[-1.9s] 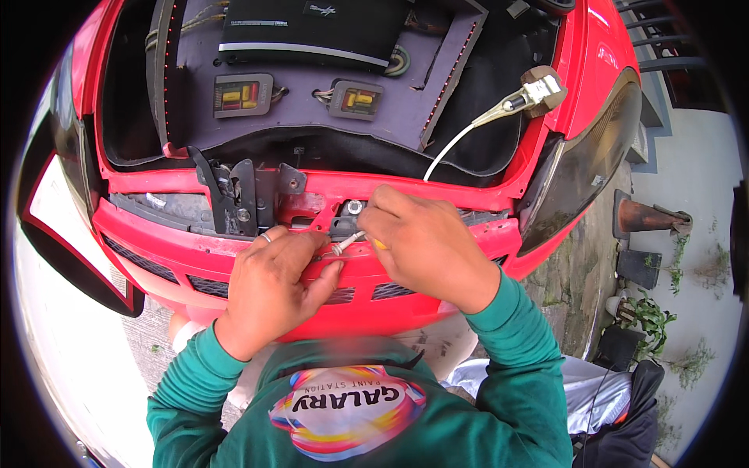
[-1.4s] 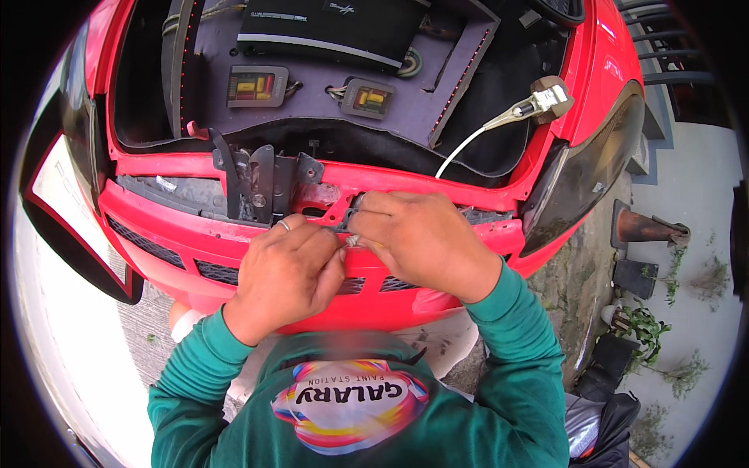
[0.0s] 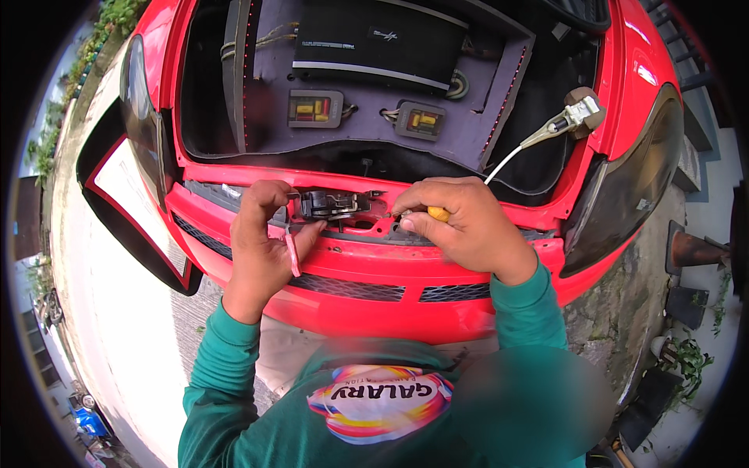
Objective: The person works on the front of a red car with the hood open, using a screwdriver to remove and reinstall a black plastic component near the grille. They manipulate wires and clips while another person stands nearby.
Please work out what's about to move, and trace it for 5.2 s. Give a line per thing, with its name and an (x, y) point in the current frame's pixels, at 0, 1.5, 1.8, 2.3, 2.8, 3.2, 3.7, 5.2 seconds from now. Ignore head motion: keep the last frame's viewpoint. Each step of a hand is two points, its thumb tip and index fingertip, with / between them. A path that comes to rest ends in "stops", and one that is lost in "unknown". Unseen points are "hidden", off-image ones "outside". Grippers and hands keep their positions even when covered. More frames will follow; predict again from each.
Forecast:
black hood latch assembly: (330, 205) (354, 255) (358, 253) (353, 226) (361, 227) (356, 227) stops
yellow-handled screwdriver: (437, 213) (422, 233) (430, 232) (435, 230) (435, 230) (435, 235) (438, 235) (427, 235)
white latch release cable: (398, 223) (385, 245) (391, 243) (396, 242) (408, 233) (411, 234) (414, 238) (403, 241)
left hand: (320, 224)/(290, 178) (347, 293)/(348, 290) (349, 296)/(360, 290) (324, 253)/(342, 233) (338, 265)/(342, 251) (339, 262)/(339, 260) (340, 271)/(340, 261) (327, 266)/(329, 244)
right hand: (409, 222)/(401, 210) (401, 248)/(398, 241) (403, 247)/(400, 237) (409, 247)/(405, 237) (406, 239)/(417, 203) (404, 243)/(405, 205) (415, 245)/(406, 218) (407, 250)/(402, 214)

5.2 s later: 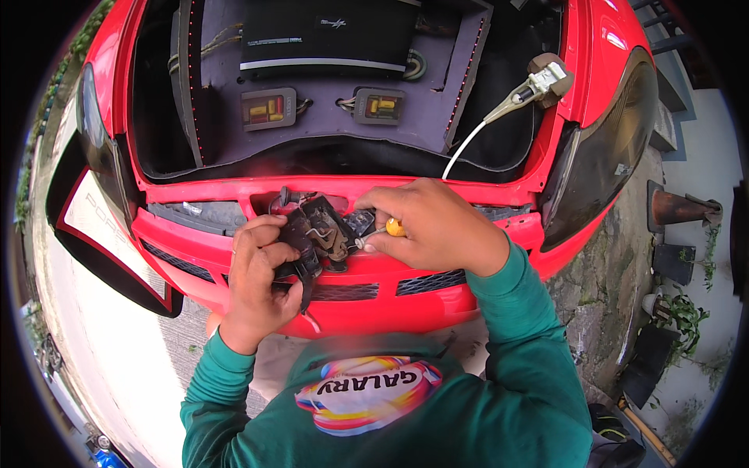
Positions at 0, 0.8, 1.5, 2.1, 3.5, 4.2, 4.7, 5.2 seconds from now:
black hood latch assembly: (316, 234) (322, 227) (323, 223) (329, 223) (333, 233) (333, 227) (315, 239) (316, 235)
left hand: (296, 273)/(293, 252) (322, 262)/(325, 249) (333, 264)/(326, 253) (332, 261)/(326, 252) (340, 267)/(330, 244) (344, 262)/(332, 250) (311, 301)/(290, 203) (291, 292)/(287, 208)

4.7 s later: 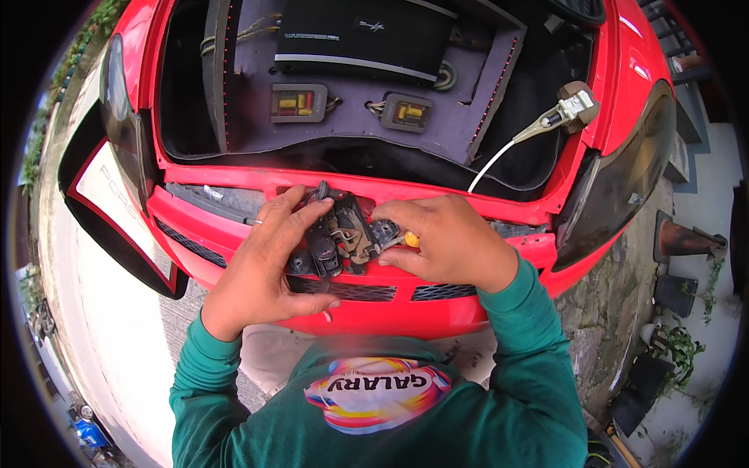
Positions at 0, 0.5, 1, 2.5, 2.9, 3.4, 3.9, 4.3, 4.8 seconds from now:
yellow-handled screwdriver: (412, 239) (420, 233) (422, 222) (417, 225) (416, 227) (411, 237) (409, 241) (410, 242) (402, 245)
white latch release cable: (391, 243) (395, 238) (400, 222) (395, 224) (393, 231) (383, 242) (392, 241) (396, 241) (389, 239)
left hand: (327, 297)/(320, 198) (308, 286)/(315, 203) (321, 258)/(303, 213) (331, 246)/(313, 215) (313, 249)/(303, 224) (300, 254)/(291, 234) (321, 253)/(307, 232) (320, 259)/(314, 235) (322, 264)/(323, 245)
right hand: (388, 257)/(387, 218) (388, 253)/(386, 215) (392, 239)/(384, 200) (395, 233)/(399, 203) (397, 236)/(404, 214) (394, 246)/(398, 218) (396, 250)/(387, 217) (399, 245)/(382, 215) (398, 240)/(381, 219)

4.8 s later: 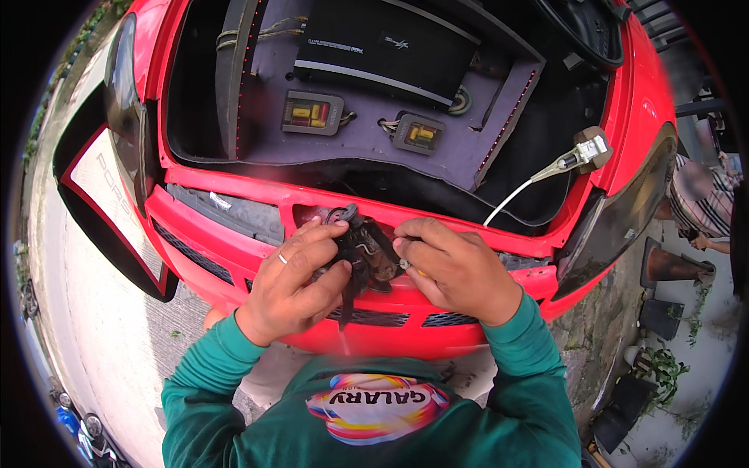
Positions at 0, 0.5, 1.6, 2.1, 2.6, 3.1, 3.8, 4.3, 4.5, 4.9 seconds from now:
black hood latch assembly: (365, 252) (356, 252) (361, 252) (352, 240) (350, 244) (363, 252) (361, 248) (359, 238) (359, 232) (362, 226)
yellow-handled screwdriver: (420, 273) hidden (439, 253) (437, 249) (513, 226) (492, 268) (451, 275) (481, 298) (443, 325) (448, 344)
white latch release cable: (404, 264) hidden (415, 249) (411, 246) (441, 250) stops
left hand: (337, 286)/(345, 269) (332, 272)/(336, 275) (362, 284)/(331, 237) (360, 265)/(333, 217) (366, 267)/(343, 226) (363, 270)/(368, 238) (374, 272)/(373, 234) (369, 273)/(371, 221) (373, 262)/(374, 212) (365, 241)/(368, 197)
right hand: (415, 267)/(403, 247) (406, 270)/(408, 257) (419, 259)/(414, 229) (419, 252)/(429, 236) (484, 238)/(489, 215) (568, 283)/(568, 256) (522, 311)/(511, 307) (549, 329)/(561, 308) (461, 351)/(459, 341) (457, 363)/(463, 343)

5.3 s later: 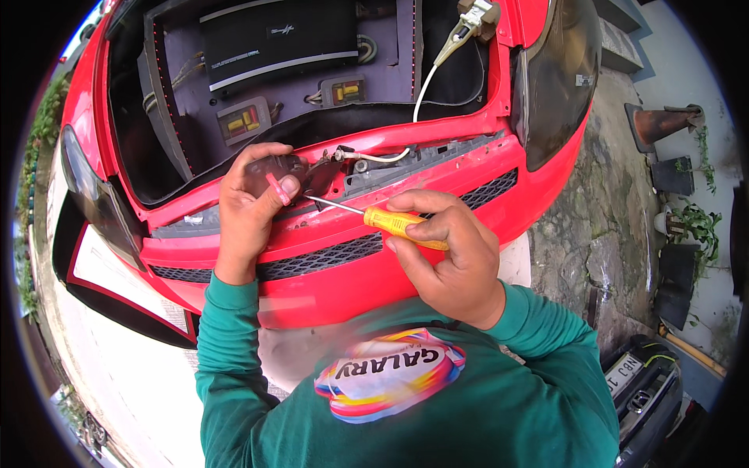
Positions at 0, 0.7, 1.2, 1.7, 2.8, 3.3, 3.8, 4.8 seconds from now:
black hood latch assembly: (293, 175) (296, 190) (293, 186) (300, 188) (294, 181) (297, 181) (311, 177) (313, 167)
yellow-handled screwdriver: (379, 219) (365, 239) (339, 207) (334, 212) (362, 257) hidden hidden (364, 267)
left hand: (294, 180)/(287, 150) (317, 209)/(291, 170) (313, 212)/(304, 163) (319, 215)/(311, 163) (314, 196)/(309, 164) (322, 193)/(312, 164) (325, 196)/(313, 187) (322, 195)/(319, 160)
right hand: (390, 237)/(418, 227) (373, 258)/(377, 222) (342, 224)/(350, 216) (328, 236)/(349, 229) (321, 231)/(339, 225) (319, 244)/(346, 240) (342, 248)/(373, 262) (334, 245)/(365, 259)

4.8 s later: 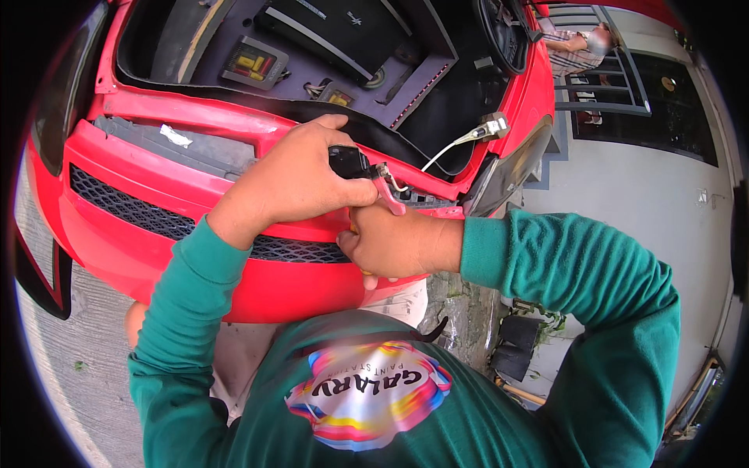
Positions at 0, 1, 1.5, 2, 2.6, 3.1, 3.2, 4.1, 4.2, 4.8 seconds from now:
black hood latch assembly: (353, 164) (321, 169) (327, 189) (311, 200) (336, 194) (334, 198) (331, 195) stops
yellow-handled screwdriver: (365, 269) (349, 239) (402, 174) (384, 194) (388, 193) (391, 194) (390, 192) (391, 194) (394, 191) (379, 280)
white latch release cable: (397, 187) (397, 187) (383, 194) (368, 203) (371, 207) (371, 207) (368, 207) (368, 205) (369, 204) (381, 199)
left hand: (361, 194)/(353, 160) (325, 201)/(341, 146) (308, 227)/(339, 184) (308, 235)/(302, 153) (366, 254)/(316, 156) (364, 239)/(314, 172) (362, 237)/(314, 172) (353, 247)/(330, 173) (352, 246)/(328, 172) (347, 250)/(318, 174)
right hand: (340, 241)/(364, 263) (358, 271)/(359, 252) (397, 197)/(395, 170) (382, 210)/(383, 185) (381, 209)/(388, 181) (382, 209)/(388, 184) (379, 208)/(385, 183) (385, 211)/(391, 185) (387, 208)/(395, 182) (383, 295)/(372, 275)

